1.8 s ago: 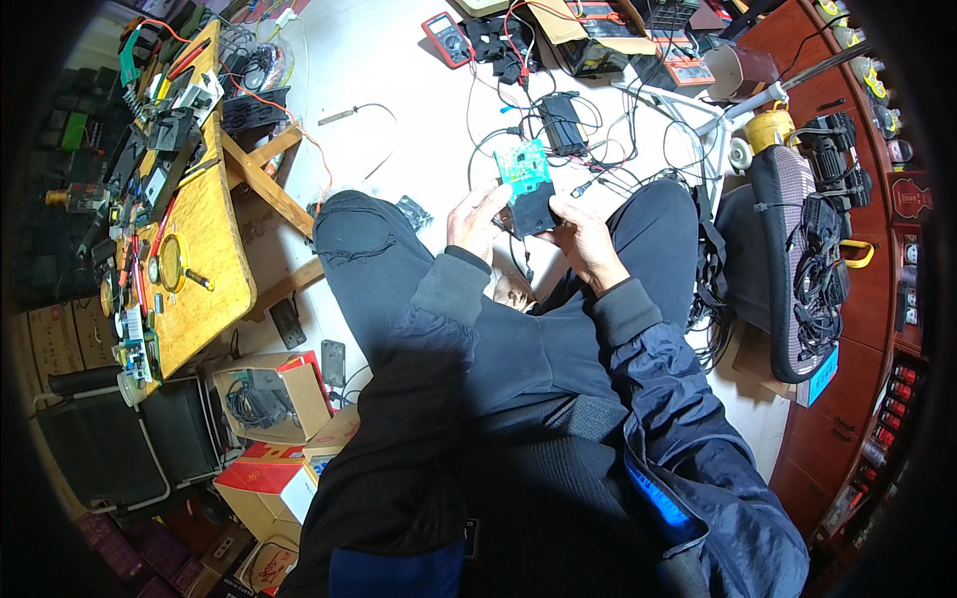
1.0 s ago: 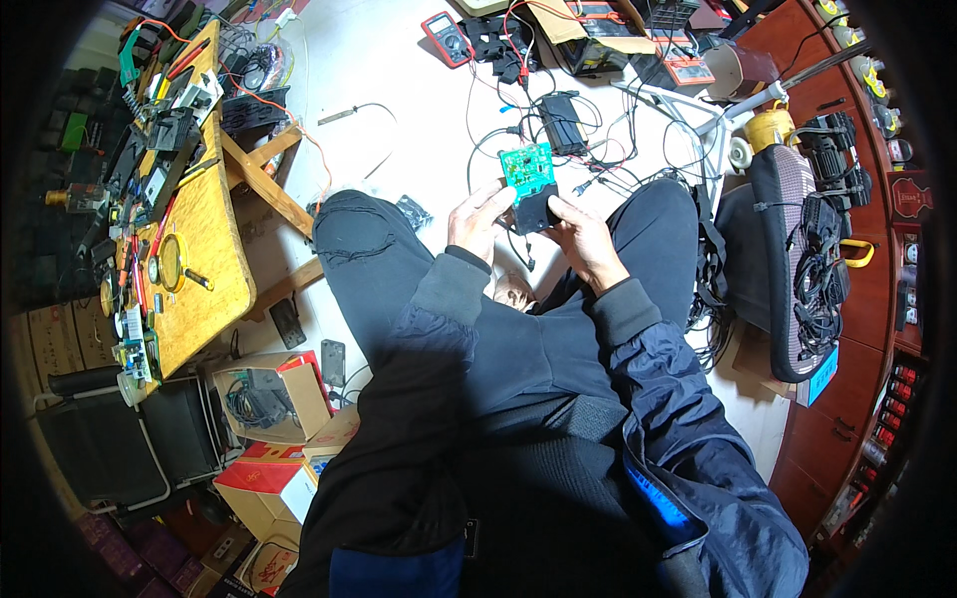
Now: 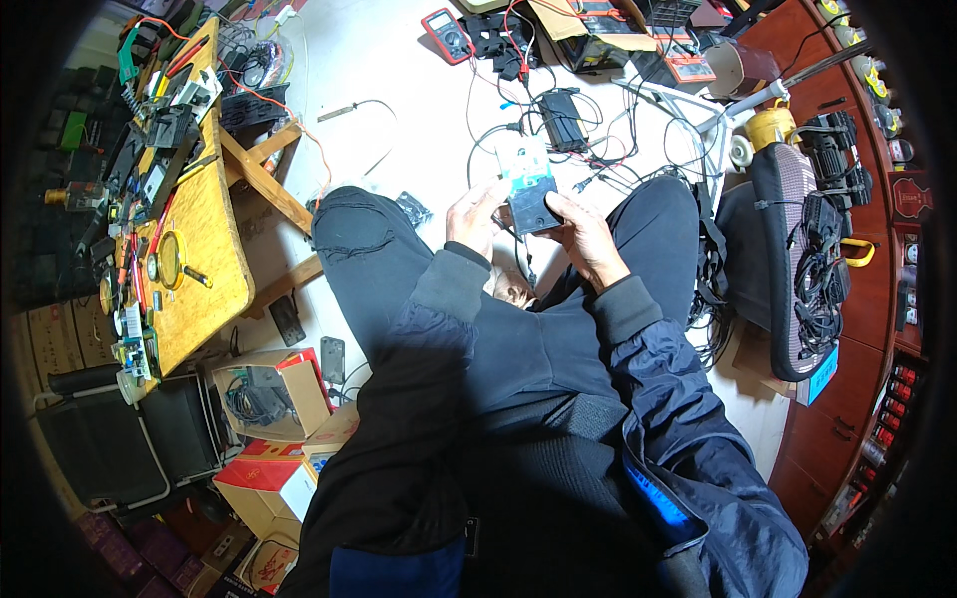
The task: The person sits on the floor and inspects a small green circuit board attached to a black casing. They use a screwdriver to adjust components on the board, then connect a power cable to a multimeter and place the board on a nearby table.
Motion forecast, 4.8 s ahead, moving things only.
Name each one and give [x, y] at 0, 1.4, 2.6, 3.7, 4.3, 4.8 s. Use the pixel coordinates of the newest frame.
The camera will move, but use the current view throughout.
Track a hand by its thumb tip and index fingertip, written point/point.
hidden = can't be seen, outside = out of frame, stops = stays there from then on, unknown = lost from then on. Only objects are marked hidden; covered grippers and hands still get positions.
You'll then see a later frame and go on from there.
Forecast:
green circuit board with black casing: [529, 184] [524, 189] [533, 193] [530, 188] [540, 184] [510, 201]
left hand: [498, 186]/[503, 179] [502, 210]/[508, 186] [509, 192]/[510, 176] [497, 186]/[506, 176] [496, 181]/[512, 176] [442, 174]/[476, 161]
right hand: [554, 196]/[539, 193] [548, 206]/[541, 185] [545, 211]/[534, 193] [541, 213]/[537, 189] [571, 209]/[568, 173] [533, 240]/[527, 199]

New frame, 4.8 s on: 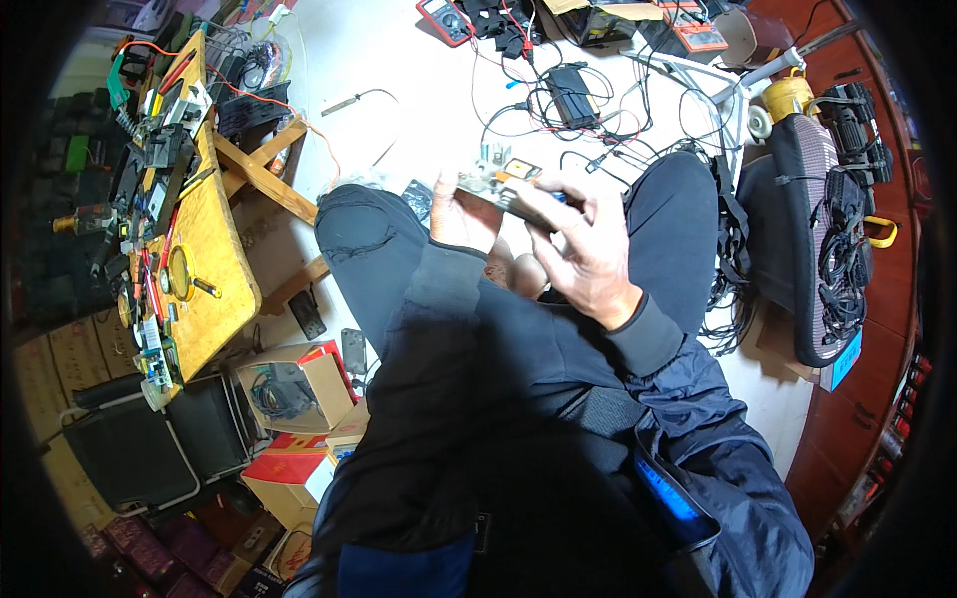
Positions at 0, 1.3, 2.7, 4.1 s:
green circuit board with black casing: [513, 188] [535, 181] [493, 207] [545, 186]
left hand: [441, 164]/[478, 147] [468, 160]/[498, 166] [434, 173]/[487, 145] [496, 182]/[500, 161]
right hand: [538, 230]/[526, 188] [556, 207]/[566, 171] [509, 266]/[510, 199] [590, 188]/[558, 183]

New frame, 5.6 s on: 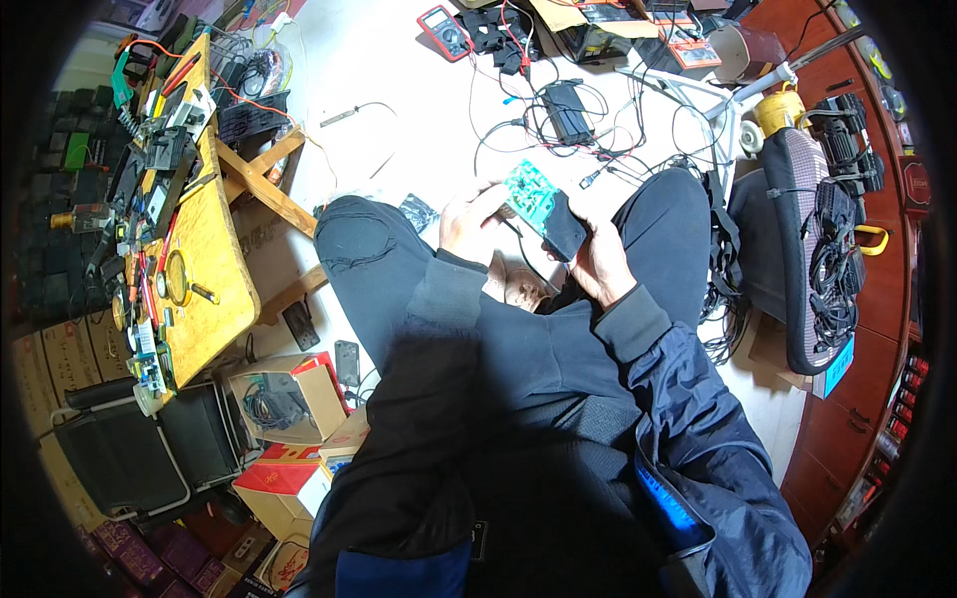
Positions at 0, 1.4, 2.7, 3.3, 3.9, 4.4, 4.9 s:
green circuit board with black casing: [544, 209] [535, 224] [538, 217] [540, 215] [542, 203] [550, 215] [555, 230]
left hand: [492, 213]/[506, 187] [487, 204]/[499, 182] [491, 213]/[501, 188] [490, 209]/[512, 183] [537, 222]/[546, 208] [549, 234]/[548, 213] [554, 243]/[553, 227]
right hand: [579, 201]/[555, 202] [564, 217]/[556, 215] [562, 214]/[544, 207] [564, 212]/[546, 203] [563, 208]/[550, 202] [576, 198]/[579, 180] [580, 199]/[579, 184]

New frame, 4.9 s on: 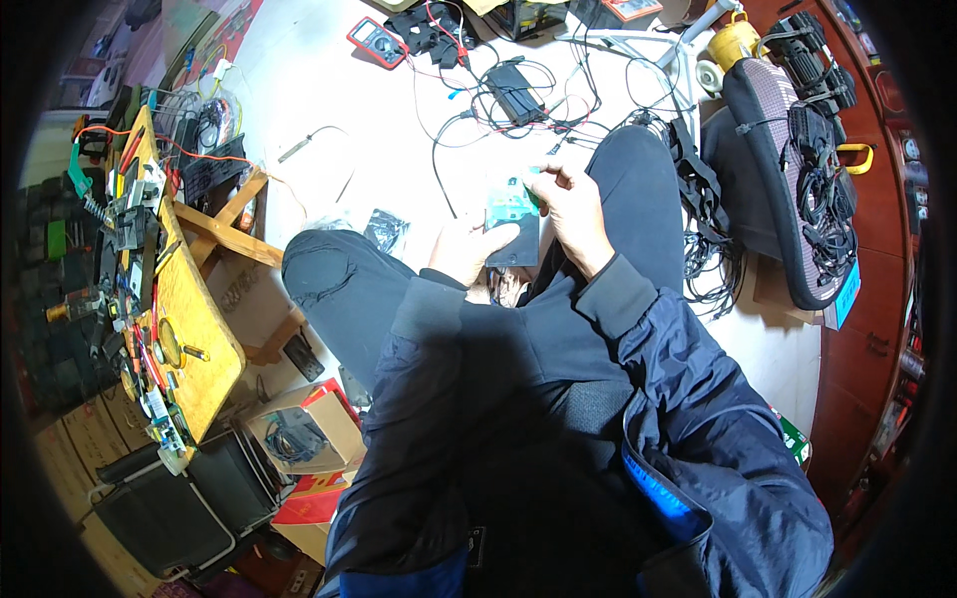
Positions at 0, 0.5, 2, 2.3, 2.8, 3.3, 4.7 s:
green circuit board with black casing: [513, 218] [509, 211] [508, 222] [508, 217] [509, 213] [494, 202] [510, 223]
left hand: [513, 232]/[512, 215] [510, 231]/[508, 210] [506, 224]/[509, 217] [507, 231]/[507, 215] [508, 231]/[508, 217] [485, 213]/[477, 191] [513, 239]/[512, 217]
right hand: [531, 181]/[528, 166] [530, 182]/[527, 171] [537, 181]/[530, 179] [535, 181]/[530, 177] [537, 183]/[532, 174] [524, 203]/[519, 180] [522, 191]/[524, 170]

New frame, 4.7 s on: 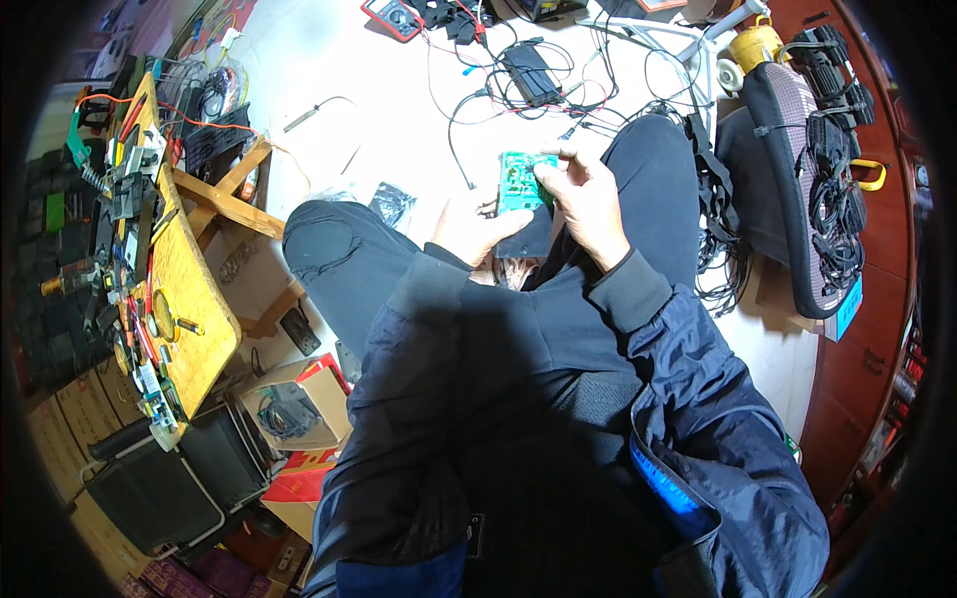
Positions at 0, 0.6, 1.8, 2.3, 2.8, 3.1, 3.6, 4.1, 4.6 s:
green circuit board with black casing: [525, 203] [530, 202] [512, 170] [519, 162] [524, 187] [518, 196] [482, 168] [496, 178] [502, 175]
left hand: [527, 220]/[526, 197] [511, 216]/[519, 197] [496, 199]/[506, 159] [490, 209]/[463, 154] [515, 237]/[467, 162] [515, 237]/[469, 175] [433, 183]/[442, 175] [438, 183]/[462, 185] [450, 180]/[461, 186]
right hand: [539, 171]/[542, 150] [543, 164]/[537, 152] [551, 171]/[542, 146] [584, 158]/[560, 128] [584, 164]/[547, 134] [574, 163]/[539, 137] [552, 163]/[532, 145] [540, 168]/[535, 151] [550, 160]/[540, 160]

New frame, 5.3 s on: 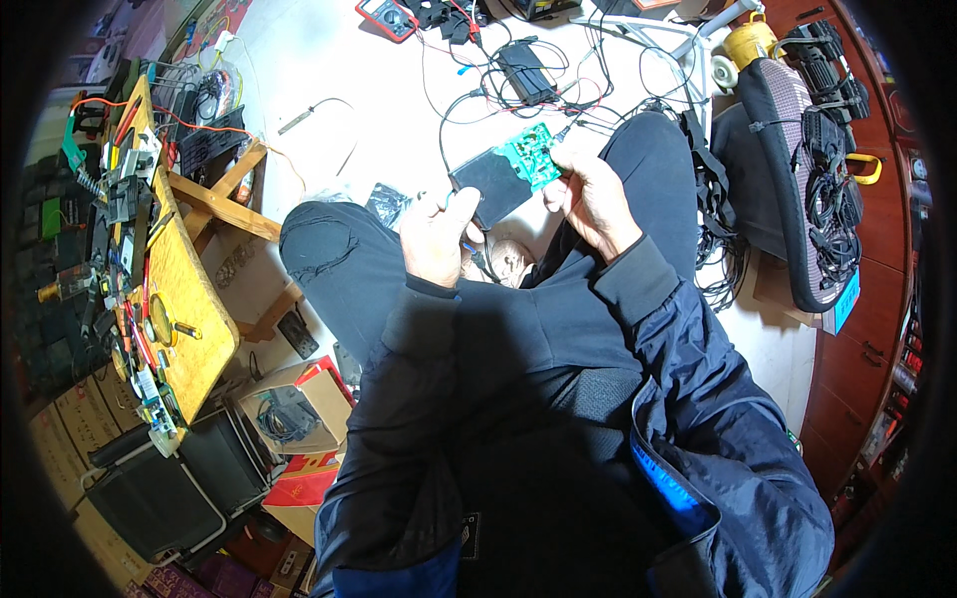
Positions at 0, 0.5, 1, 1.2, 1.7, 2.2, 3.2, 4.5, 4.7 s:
green circuit board with black casing: [504, 175] [495, 180] [494, 182] [492, 183] [490, 185] [495, 185] [492, 193] [485, 182] [488, 186]
left hand: [468, 193]/[471, 209] [434, 191]/[448, 182] [444, 195]/[444, 182] [449, 194]/[441, 188] [459, 185]/[439, 196] [480, 189]/[450, 204] [470, 213]/[449, 204] [432, 181]/[452, 177] [435, 176]/[459, 175]
right hand: [561, 155]/[546, 155] [559, 154]/[545, 159] [558, 161]/[541, 158] [558, 166]/[542, 162] [551, 177]/[537, 168] [547, 173]/[529, 167] [547, 171]/[529, 162] [540, 173]/[531, 158] [534, 184]/[530, 165]

